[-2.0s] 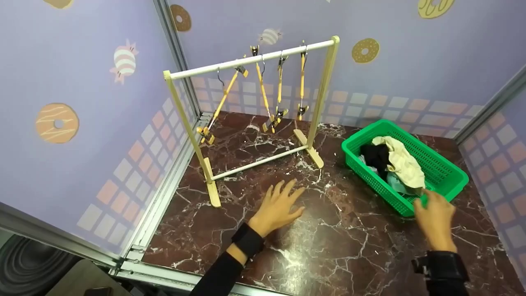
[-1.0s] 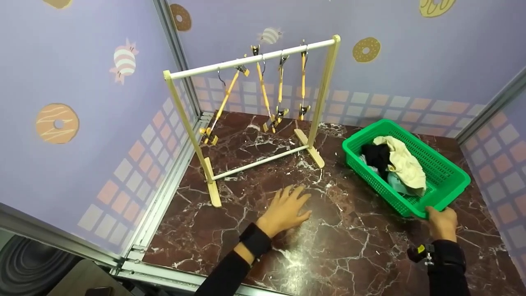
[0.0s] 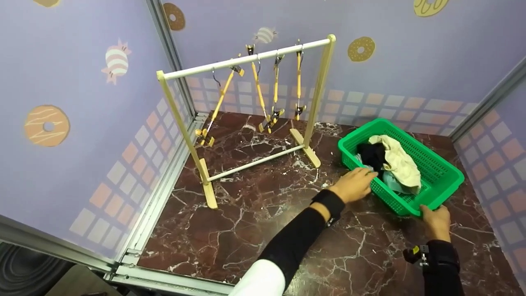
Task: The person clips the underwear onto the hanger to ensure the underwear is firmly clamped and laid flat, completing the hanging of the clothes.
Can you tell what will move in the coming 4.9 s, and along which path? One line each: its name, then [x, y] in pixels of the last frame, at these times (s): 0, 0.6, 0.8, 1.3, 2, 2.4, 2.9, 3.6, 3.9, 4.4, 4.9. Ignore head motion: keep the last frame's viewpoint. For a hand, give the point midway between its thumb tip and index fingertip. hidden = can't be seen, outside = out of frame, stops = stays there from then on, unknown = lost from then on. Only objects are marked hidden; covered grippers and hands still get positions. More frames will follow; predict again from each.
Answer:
cream underwear: [400, 162] [400, 162] [400, 162] [400, 162] [401, 161] [401, 161] [395, 158] [387, 154] [379, 152] [358, 151] [335, 160]
left hand: [370, 176] [392, 177] [393, 178] [390, 176] [390, 172] [389, 162] unknown

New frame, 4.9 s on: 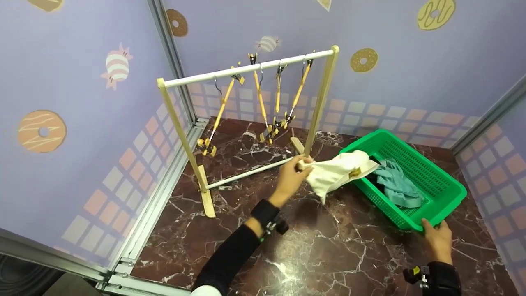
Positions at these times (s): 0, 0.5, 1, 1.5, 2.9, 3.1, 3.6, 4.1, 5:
cream underwear: [336, 172] [316, 189] [303, 197] [302, 196] [294, 196] [294, 197] [296, 198] [323, 196] [323, 209]
left hand: [309, 163] [273, 181] [268, 187] [276, 202] [282, 216] [283, 215] [280, 212] [287, 179] [288, 182]
right hand: [426, 215] [425, 214] [425, 214] [415, 193] [338, 195] [338, 195] [342, 193] [361, 176] [303, 227]

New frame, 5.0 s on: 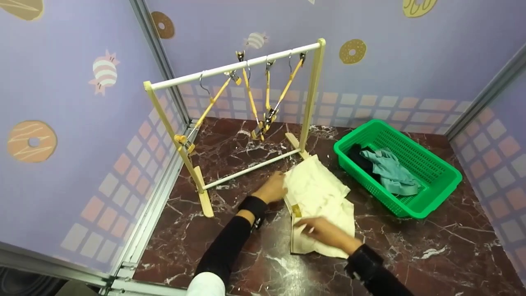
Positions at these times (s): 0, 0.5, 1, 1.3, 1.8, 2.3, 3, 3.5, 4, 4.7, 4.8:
left hand: [284, 178] [295, 201] [297, 202] [300, 209] [298, 203] [235, 169] [179, 145] stops

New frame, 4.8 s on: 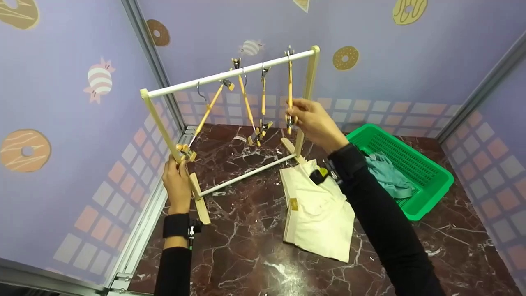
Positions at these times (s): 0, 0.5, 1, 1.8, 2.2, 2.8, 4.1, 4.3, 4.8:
wooden clip hanger: [290, 92] [294, 143] [281, 189] [276, 196] stops
left hand: [179, 153] [179, 154] [179, 153] [179, 153] [179, 153] [179, 158] [268, 221] [269, 221] [276, 221]
right hand: [283, 105] [289, 159] [281, 203] [274, 211] [271, 210] [280, 212] [287, 230] [290, 225] [292, 222]

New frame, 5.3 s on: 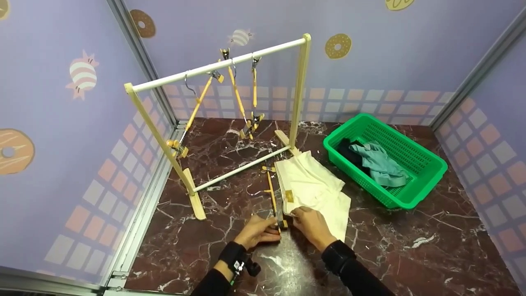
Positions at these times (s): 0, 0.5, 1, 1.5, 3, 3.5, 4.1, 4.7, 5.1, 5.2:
left hand: [274, 220] [275, 220] [274, 216] [275, 216] [274, 220] [271, 218] [264, 182] [266, 171] [262, 168] [261, 168]
right hand: [291, 213] [291, 211] [291, 211] [289, 214] [280, 221] [281, 194] [279, 184] [279, 178] stops

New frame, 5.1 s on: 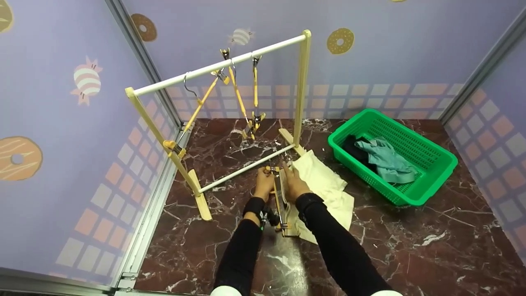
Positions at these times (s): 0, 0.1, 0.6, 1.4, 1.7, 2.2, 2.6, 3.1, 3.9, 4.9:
cream underwear: [321, 192] [322, 191] [323, 190] [325, 190] [326, 192] [314, 205] [318, 205] [318, 206] [314, 203] [316, 191]
wooden clip hanger: [276, 197] [276, 197] [278, 196] [276, 193] [275, 192] [276, 191] [280, 189] [281, 189] [283, 188] [278, 187]
left hand: [267, 168] [266, 168] [263, 168] [266, 160] [267, 160] [268, 157] [273, 153] [274, 152] [276, 151] [270, 152]
right hand: [283, 175] [282, 175] [283, 172] [280, 171] [283, 171] [292, 153] [293, 148] [291, 149] [287, 147] [280, 184]

